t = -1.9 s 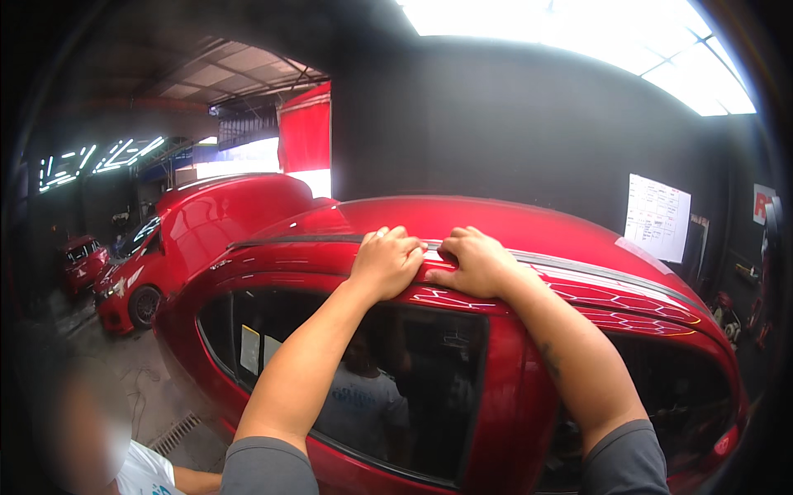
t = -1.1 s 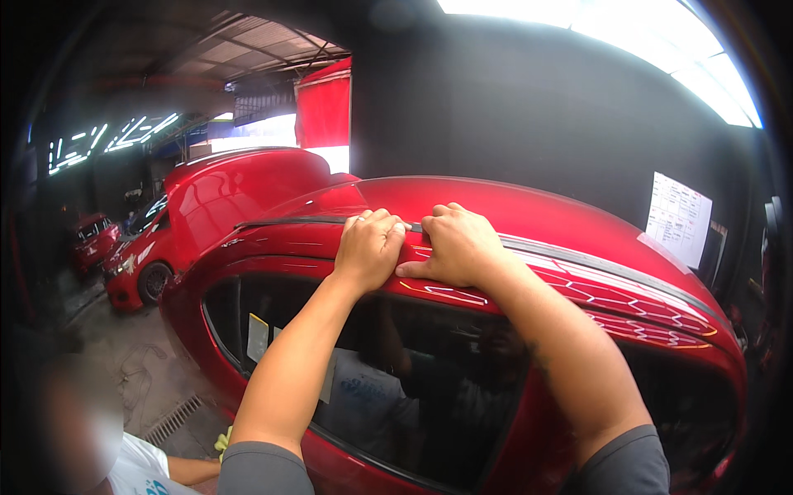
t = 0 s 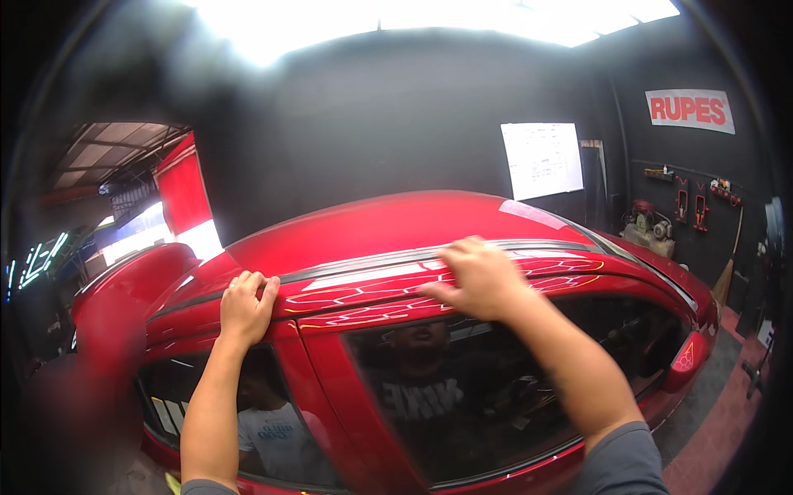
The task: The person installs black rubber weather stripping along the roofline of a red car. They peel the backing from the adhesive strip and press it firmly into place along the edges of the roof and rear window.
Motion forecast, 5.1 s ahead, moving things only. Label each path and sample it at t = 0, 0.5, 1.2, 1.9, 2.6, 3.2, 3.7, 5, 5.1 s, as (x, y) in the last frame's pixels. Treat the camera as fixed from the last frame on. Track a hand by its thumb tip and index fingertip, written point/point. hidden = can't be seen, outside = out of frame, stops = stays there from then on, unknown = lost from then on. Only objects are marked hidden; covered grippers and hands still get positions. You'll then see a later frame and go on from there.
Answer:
black rubber weather strip: (353, 264) (353, 264) (353, 264) (259, 286) (224, 298) (238, 291) (256, 288) (246, 302) (246, 302)
left hand: (277, 279)/(269, 287) (519, 269)/(478, 249) (337, 278)/(323, 266) (202, 303)/(209, 296) (176, 313)/(180, 307) (173, 311)/(177, 311) (193, 309)/(197, 305) (218, 301)/(214, 294) (218, 303)/(213, 296)
right hand: (426, 289)/(448, 255) (568, 251)/(571, 240) (570, 239)/(575, 241) (209, 328)/(230, 302) (184, 336)/(196, 313) (187, 336)/(197, 309) (201, 334)/(216, 304) (262, 309)/(287, 278) (261, 310)/(287, 280)

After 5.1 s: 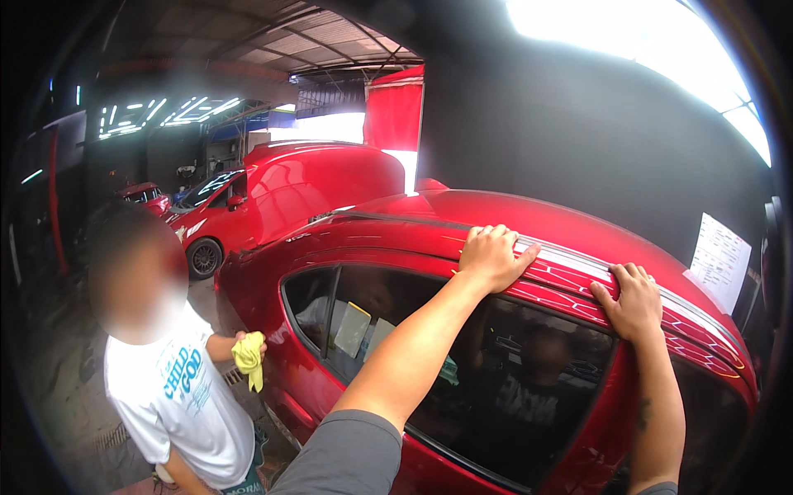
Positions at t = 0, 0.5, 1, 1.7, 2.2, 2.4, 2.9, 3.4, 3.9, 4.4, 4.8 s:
black rubber weather strip: (589, 262) (589, 262) (589, 262) (589, 262) (589, 262) (589, 262) (589, 262) (589, 262) (560, 237) (539, 244) (538, 245)
left hand: (537, 249)/(511, 235) (523, 283)/(507, 255) outside outside unknown
right hand: (596, 285)/(617, 270) (597, 284)/(615, 271) (577, 278)/(593, 276) (559, 267)/(574, 256) (566, 264)/(584, 251) (573, 265)/(590, 253) (587, 278)/(605, 266) (608, 287)/(624, 271) (490, 239)/(496, 215) (424, 235)/(435, 217) (406, 244)/(417, 219)

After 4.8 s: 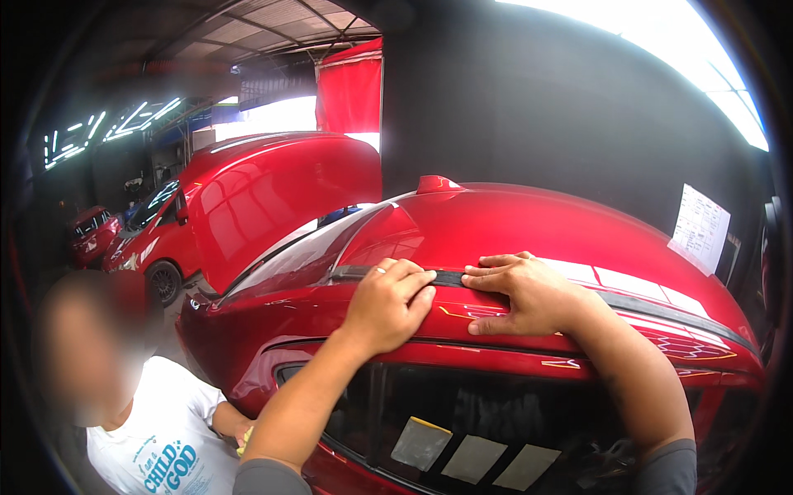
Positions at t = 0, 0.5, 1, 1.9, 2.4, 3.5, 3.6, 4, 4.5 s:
black rubber weather strip: (619, 302) (647, 304) (654, 310) (634, 299) (593, 289) (553, 273) (562, 277) (579, 290) (572, 285)
left hand: (422, 288)/(422, 279) (433, 291)/(434, 277) (521, 307)/(514, 289) (470, 286)/(452, 279) (372, 284)/(358, 266) (332, 278)/(329, 269) (323, 281)/(324, 270) (322, 294)/(324, 277) (334, 291)/(333, 275)
right hand: (472, 332)/(468, 278) (545, 346)/(557, 293) (539, 336)/(571, 306) (613, 333)/(641, 320) (443, 312)/(444, 264) (394, 276)/(394, 267) (392, 275)/(391, 267) (362, 276)/(352, 258) (358, 275)/(343, 254)

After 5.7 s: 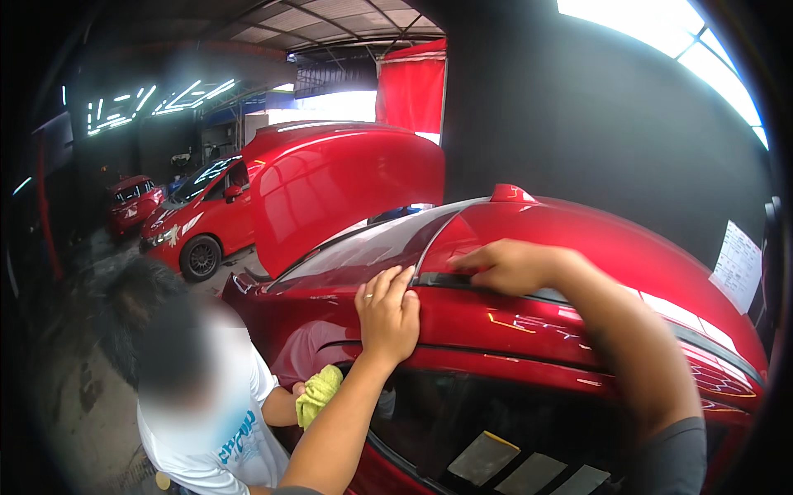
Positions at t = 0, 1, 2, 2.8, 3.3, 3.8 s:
black rubber weather strip: (675, 330) (658, 319) (674, 316) (701, 333) stops
left hand: (410, 293)/(411, 268) (440, 279)/(440, 273) (596, 311)/(584, 295) (451, 282)/(443, 269) (682, 348)/(669, 329) (708, 337)/(684, 318)
right hand: (476, 282)/(450, 266) (533, 357)/(553, 297) (604, 341)/(629, 322) (741, 385)/(747, 372) (720, 382)/(728, 357) unknown

